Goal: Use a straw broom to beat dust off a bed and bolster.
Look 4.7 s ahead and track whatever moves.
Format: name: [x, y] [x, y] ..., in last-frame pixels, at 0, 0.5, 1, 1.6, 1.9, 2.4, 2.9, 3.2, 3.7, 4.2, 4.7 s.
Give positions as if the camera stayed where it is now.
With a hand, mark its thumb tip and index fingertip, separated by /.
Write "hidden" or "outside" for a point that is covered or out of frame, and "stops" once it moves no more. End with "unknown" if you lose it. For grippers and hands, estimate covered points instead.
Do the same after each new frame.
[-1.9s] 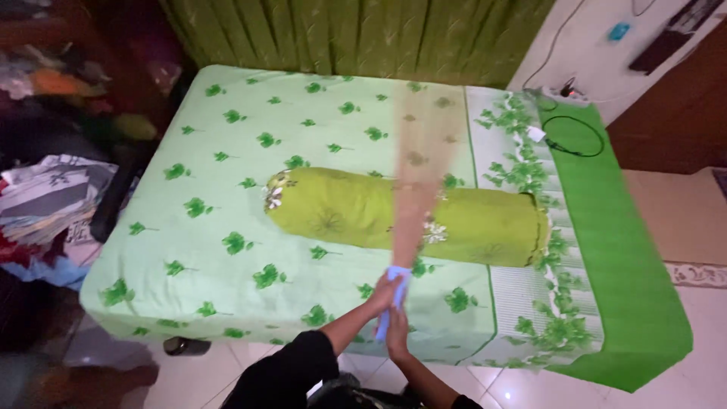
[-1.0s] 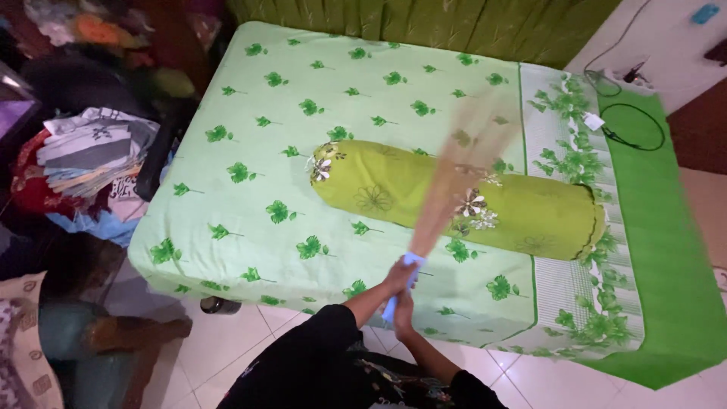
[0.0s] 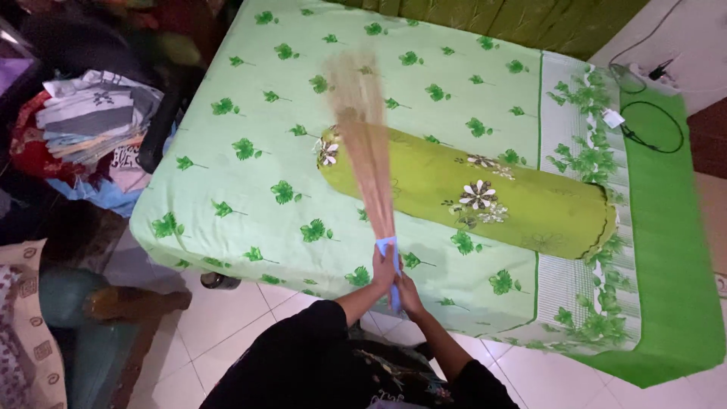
straw broom with blue handle: [374, 187] [410, 220] [444, 203] [522, 233] [503, 270] [520, 270] [524, 272] [398, 260] [393, 237] [450, 160] [351, 171]
left hand: [391, 240]/[389, 243] [422, 249]/[419, 259] [451, 257]/[450, 264] [496, 296]/[489, 297] [512, 311]/[501, 312] [531, 315]/[523, 314] [520, 314]/[512, 319] [430, 299]/[428, 300] [414, 273]/[418, 280] [432, 246]/[430, 245] [384, 221]/[380, 225]
right hand: [393, 271]/[386, 276] [396, 289]/[392, 286] [447, 293]/[435, 294] [476, 324]/[482, 312] [473, 334]/[460, 335] [500, 344]/[493, 338] [493, 339]/[483, 341] [438, 335]/[430, 329] [407, 300]/[399, 305] [390, 274]/[397, 266] [368, 269]/[369, 259]

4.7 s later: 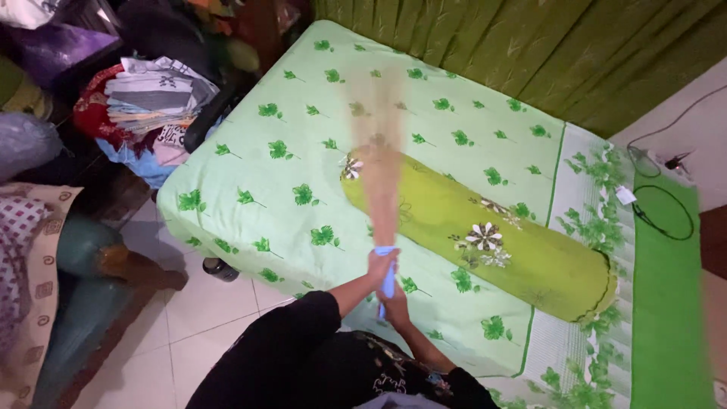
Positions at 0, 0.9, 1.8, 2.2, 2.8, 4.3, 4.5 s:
straw broom with blue handle: [382, 195] [453, 221] [549, 316] [694, 370] [507, 251] [457, 181] [395, 216]
left hand: [402, 248]/[397, 252] [454, 279]/[448, 283] [569, 366]/[558, 371] outside [515, 323]/[511, 323] [449, 245]/[444, 249] [422, 247]/[419, 252]
right hand: [374, 294]/[377, 284] [414, 311]/[416, 308] [509, 391]/[510, 394] [542, 405]/[546, 405] [485, 364]/[486, 353] [415, 275]/[417, 275] [396, 293]/[398, 296]

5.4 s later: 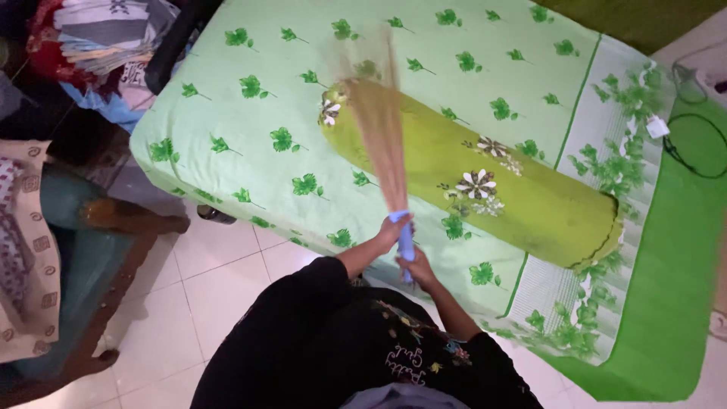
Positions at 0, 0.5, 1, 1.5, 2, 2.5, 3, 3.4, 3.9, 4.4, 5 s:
straw broom with blue handle: [387, 165] [517, 143] [560, 113] [537, 129] [515, 163] [591, 109] [569, 143] [647, 100] [601, 151] [645, 140] [470, 148]
green floral bolster pillow: [468, 174] [468, 174] [483, 170] [487, 177] [486, 185] [486, 183] [480, 183] [502, 170] [522, 154] [503, 157] [503, 157]
left hand: [410, 209]/[412, 215] [436, 173]/[424, 159] [453, 156]/[445, 136] [446, 156]/[446, 131] [438, 185]/[439, 160] [438, 140]/[430, 120] [437, 144]/[425, 131] [455, 121]/[447, 112] [449, 150]/[446, 125] [506, 172]/[499, 151] [467, 208]/[466, 209]
right hand: [394, 259]/[397, 252] [477, 234]/[486, 220] [534, 197]/[547, 184] [534, 192]/[538, 183] [519, 241]/[526, 229] [563, 194]/[576, 181] [550, 208]/[565, 203] [599, 184]/[611, 179] [579, 213]/[586, 210] [563, 211]/[576, 207] [439, 231]/[447, 218]

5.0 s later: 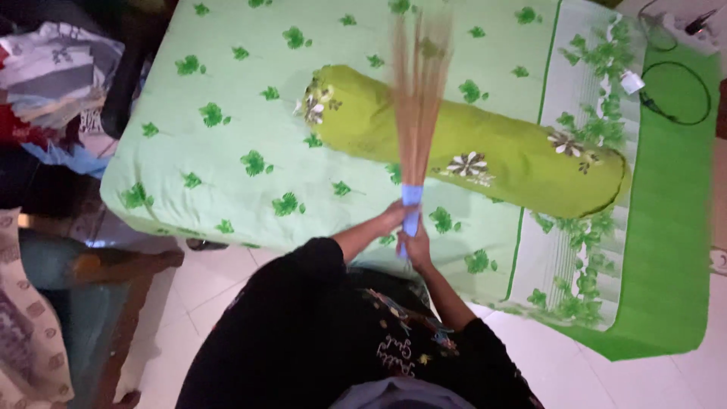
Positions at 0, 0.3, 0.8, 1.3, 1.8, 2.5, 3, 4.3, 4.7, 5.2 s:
straw broom with blue handle: [416, 142] [436, 135] [379, 129] [387, 212] [565, 269] [609, 294] [453, 230] [708, 291] [584, 240] [460, 189]
left hand: [423, 205]/[425, 205] [411, 204]/[411, 196] [386, 190]/[388, 191] [416, 253]/[412, 258] [503, 333]/[500, 318] [538, 329]/[529, 316] [475, 274]/[469, 285] [641, 323]/[628, 319] [580, 279]/[571, 286] [486, 256]/[484, 257]
right hand: [400, 233]/[406, 218] [381, 222]/[390, 211] [363, 229]/[371, 211] [386, 289]/[391, 275] [451, 335]/[480, 326] [473, 324]/[500, 324] [425, 305]/[429, 297] [566, 311]/[575, 313] [517, 300]/[520, 293] [477, 302]/[486, 270]

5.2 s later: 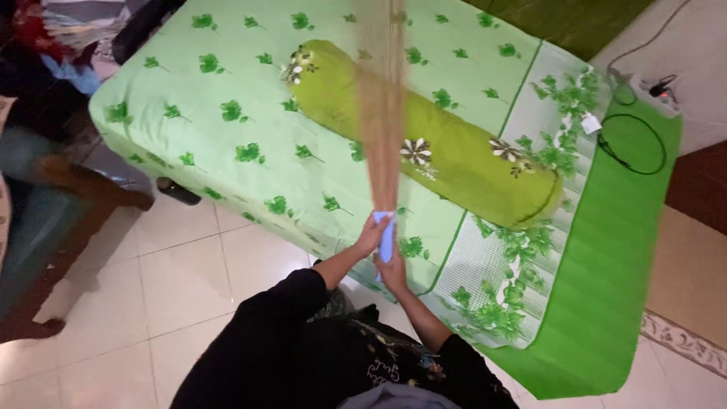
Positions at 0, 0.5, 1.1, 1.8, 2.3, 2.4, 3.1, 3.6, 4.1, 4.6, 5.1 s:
straw broom with blue handle: [383, 148] [355, 174] [309, 150] [307, 136] [269, 94] [290, 94] [489, 230] [432, 194] [584, 266] [441, 205] [415, 192]
left hand: [393, 216]/[394, 219] [367, 205]/[365, 216] [312, 184]/[311, 194] [287, 171]/[291, 178] [275, 158]/[275, 163] [288, 158]/[289, 160] [433, 260]/[426, 256] [436, 228]/[430, 239] [527, 298]/[518, 300] [447, 241]/[443, 253] [418, 226]/[415, 234]
right hand: [376, 256]/[393, 231] [346, 251]/[352, 239] [294, 226]/[300, 221] [274, 214]/[282, 211] [254, 200]/[270, 182] [266, 198]/[291, 180] [384, 252]/[413, 259] [391, 264]/[393, 265] [466, 292]/[475, 291] [412, 275]/[414, 275] [384, 259]/[383, 259]

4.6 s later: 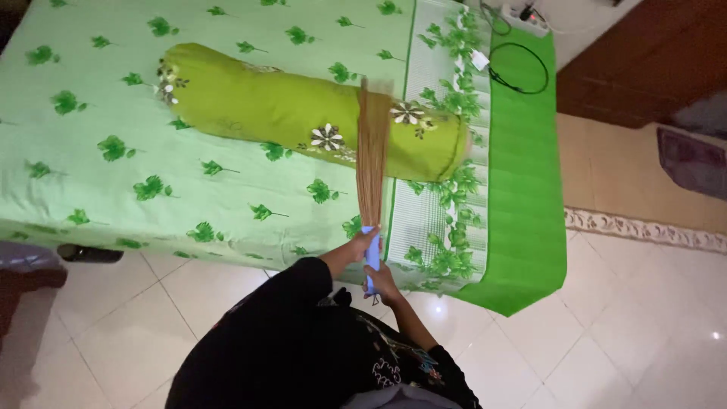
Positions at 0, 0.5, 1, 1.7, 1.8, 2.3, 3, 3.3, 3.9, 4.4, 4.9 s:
straw broom with blue handle: [370, 187] [341, 183] [347, 142] [248, 131] [270, 134] [138, 153] [281, 159] [325, 148] [440, 192] [397, 190] [522, 197]
left hand: [386, 220]/[386, 233] [354, 216]/[354, 225] [341, 213]/[339, 219] [236, 213]/[237, 212] [236, 215]/[237, 215] [170, 196]/[172, 200] [272, 196]/[268, 200] [299, 210]/[300, 206] [400, 236]/[393, 237] [409, 229]/[406, 240] [475, 257]/[467, 259]
right hand: [364, 264]/[366, 263] [333, 258]/[332, 257] [313, 250]/[314, 248] [212, 247]/[217, 247] [210, 241]/[215, 242] [166, 245]/[173, 245] [253, 230]/[257, 233] [266, 235]/[276, 230] [349, 242]/[360, 241] [377, 268]/[380, 265] [422, 265]/[428, 265]

